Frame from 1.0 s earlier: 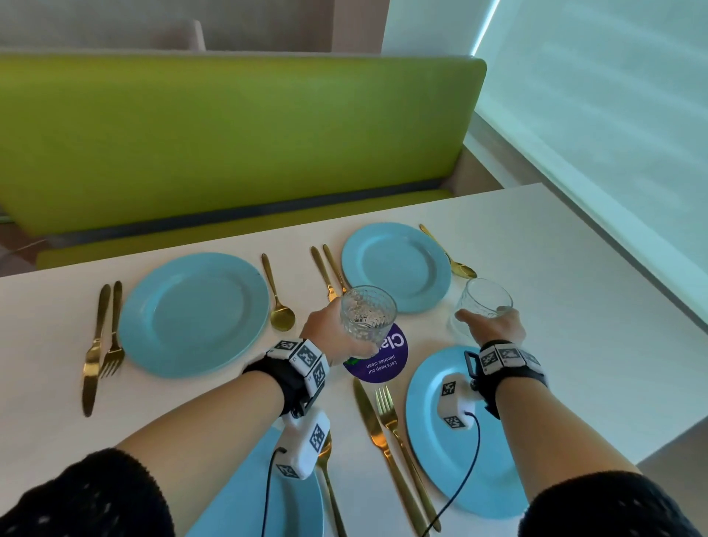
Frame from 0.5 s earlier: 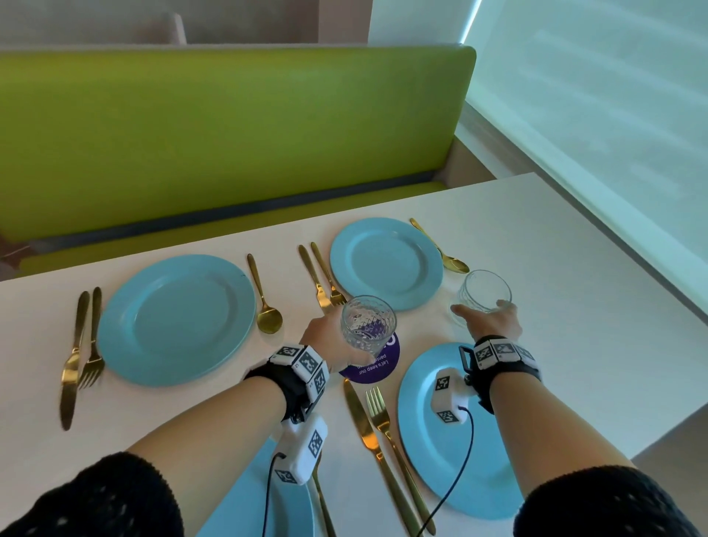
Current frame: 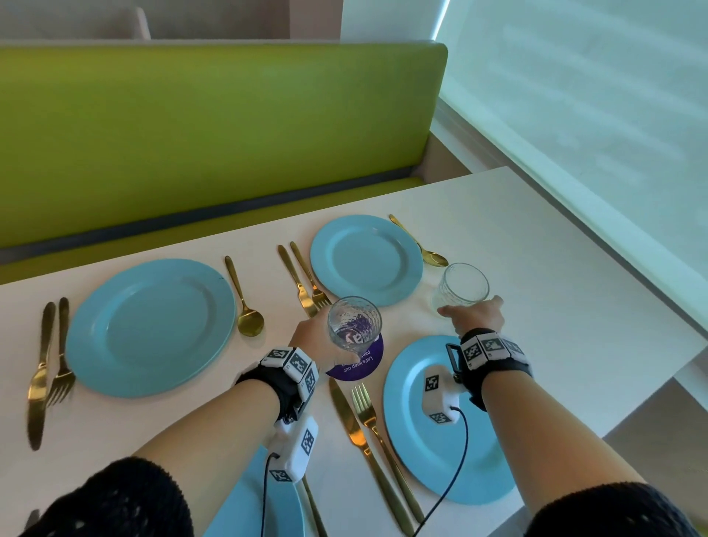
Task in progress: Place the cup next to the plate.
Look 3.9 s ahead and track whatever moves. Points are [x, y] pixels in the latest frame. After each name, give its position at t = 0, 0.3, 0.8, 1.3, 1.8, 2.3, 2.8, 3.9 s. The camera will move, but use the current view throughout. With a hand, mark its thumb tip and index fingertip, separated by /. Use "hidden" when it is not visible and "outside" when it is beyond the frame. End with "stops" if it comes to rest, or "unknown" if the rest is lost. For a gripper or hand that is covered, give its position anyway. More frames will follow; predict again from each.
clear textured drinking glass: hidden hidden outside outside outside outside [12, 418] [94, 400]
clear textured drinking glass: hidden hidden outside outside outside outside [178, 407] [273, 364]
left hand: [361, 359]/[341, 309] [362, 363]/[331, 307] [223, 434]/[211, 384] outside outside outside [17, 474]/outside [110, 442]/[69, 386]
right hand: [441, 308]/[486, 303] [457, 319]/[507, 310] [362, 383]/[381, 366] outside outside outside [170, 435]/[237, 386] [251, 390]/[317, 351]

